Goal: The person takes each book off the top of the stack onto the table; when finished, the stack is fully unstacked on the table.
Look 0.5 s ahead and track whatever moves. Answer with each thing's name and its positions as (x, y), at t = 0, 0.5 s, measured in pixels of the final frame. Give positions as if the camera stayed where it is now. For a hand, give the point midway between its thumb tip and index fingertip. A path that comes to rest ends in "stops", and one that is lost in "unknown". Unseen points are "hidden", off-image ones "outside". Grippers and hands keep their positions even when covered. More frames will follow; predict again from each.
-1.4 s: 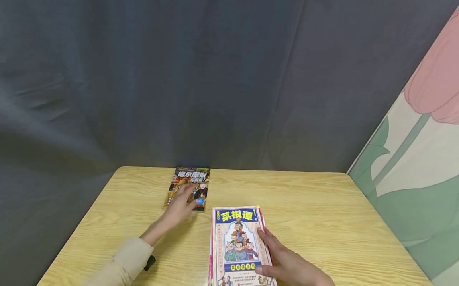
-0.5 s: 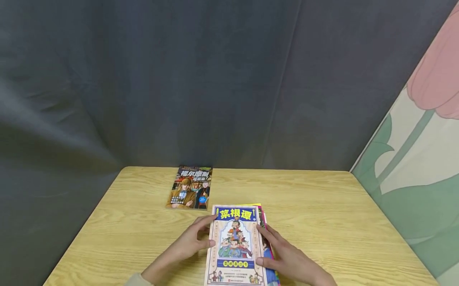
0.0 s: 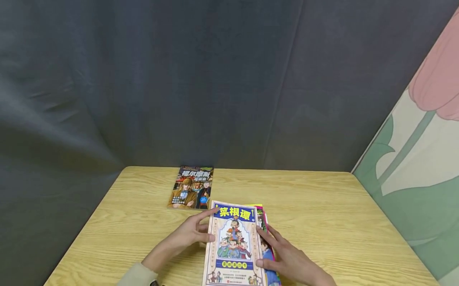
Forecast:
cream book with blue title banner: (234, 244) (227, 236)
left hand: (223, 222) (215, 211)

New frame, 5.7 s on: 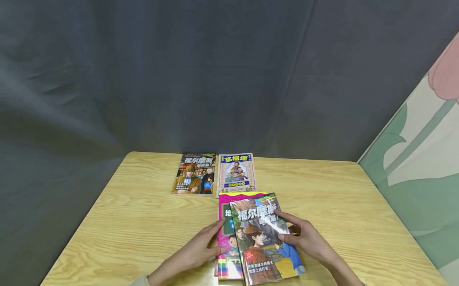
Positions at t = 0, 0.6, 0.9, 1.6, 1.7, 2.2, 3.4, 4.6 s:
Sherlock Holmes book with boy in blue: (265, 237) (279, 225) (290, 187) (283, 169) (282, 172) (278, 177) (262, 168) (262, 168)
magenta ABC book: (228, 236) (228, 236) (228, 236) (228, 236) (228, 236) (228, 236) (228, 236) (243, 232)
right hand: (280, 223) (296, 207) (308, 176) (300, 160) (297, 162) (294, 172) (268, 217) (276, 221)

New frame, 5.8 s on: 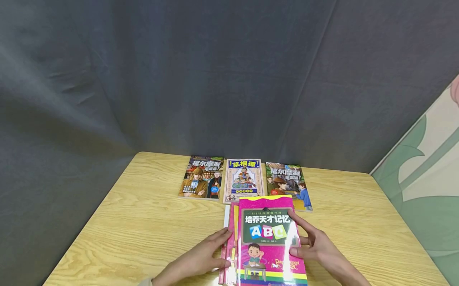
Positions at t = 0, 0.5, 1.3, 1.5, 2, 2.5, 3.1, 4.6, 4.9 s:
magenta ABC book: (271, 241) (295, 216) (330, 194) (333, 193) (346, 191) (337, 186) (333, 192) (329, 190) (329, 190)
pink book with yellow TV graphic: (234, 241) (234, 241) (234, 241) (234, 241) (234, 241) (234, 241) (234, 241) (234, 241) (248, 240)
right hand: (293, 228) (321, 204) (355, 183) (357, 182) (368, 176) (355, 172) (352, 182) (280, 226) (281, 228)

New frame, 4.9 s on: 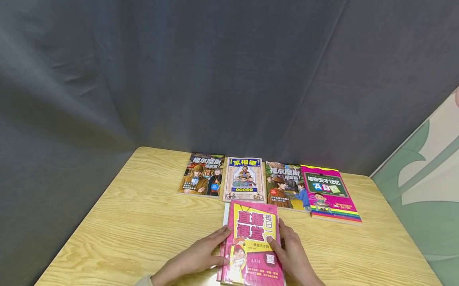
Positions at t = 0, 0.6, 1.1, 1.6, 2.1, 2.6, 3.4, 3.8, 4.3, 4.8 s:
pink book with yellow TV graphic: (254, 244) (254, 247) (262, 247) (270, 248) (282, 245) (313, 245) (320, 253) stops
right hand: (280, 228) (276, 230) (282, 232) (287, 231) (303, 226) (335, 228) (340, 242) (336, 243) (338, 241) (299, 231)

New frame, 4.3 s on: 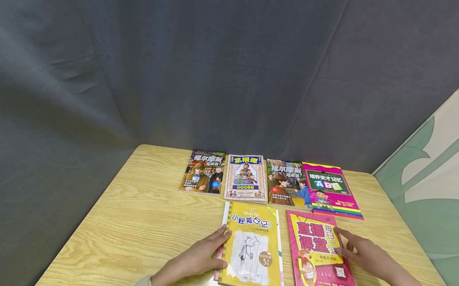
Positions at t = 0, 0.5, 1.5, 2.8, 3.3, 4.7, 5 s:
yellow Wimpy Kid diary book: (251, 244) (251, 244) (251, 244) (262, 246) (241, 243) (189, 231) (191, 234)
right hand: (339, 239) (301, 229) (276, 233) stops

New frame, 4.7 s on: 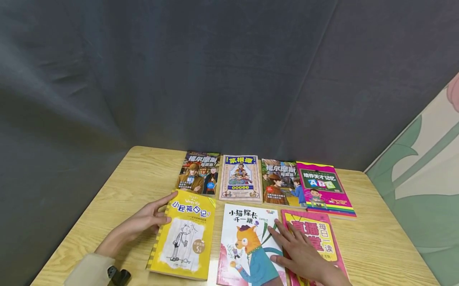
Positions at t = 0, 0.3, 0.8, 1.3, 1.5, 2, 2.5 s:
left hand: (180, 206) (182, 209) (184, 208) (186, 210) (185, 211) (182, 211) (185, 217)

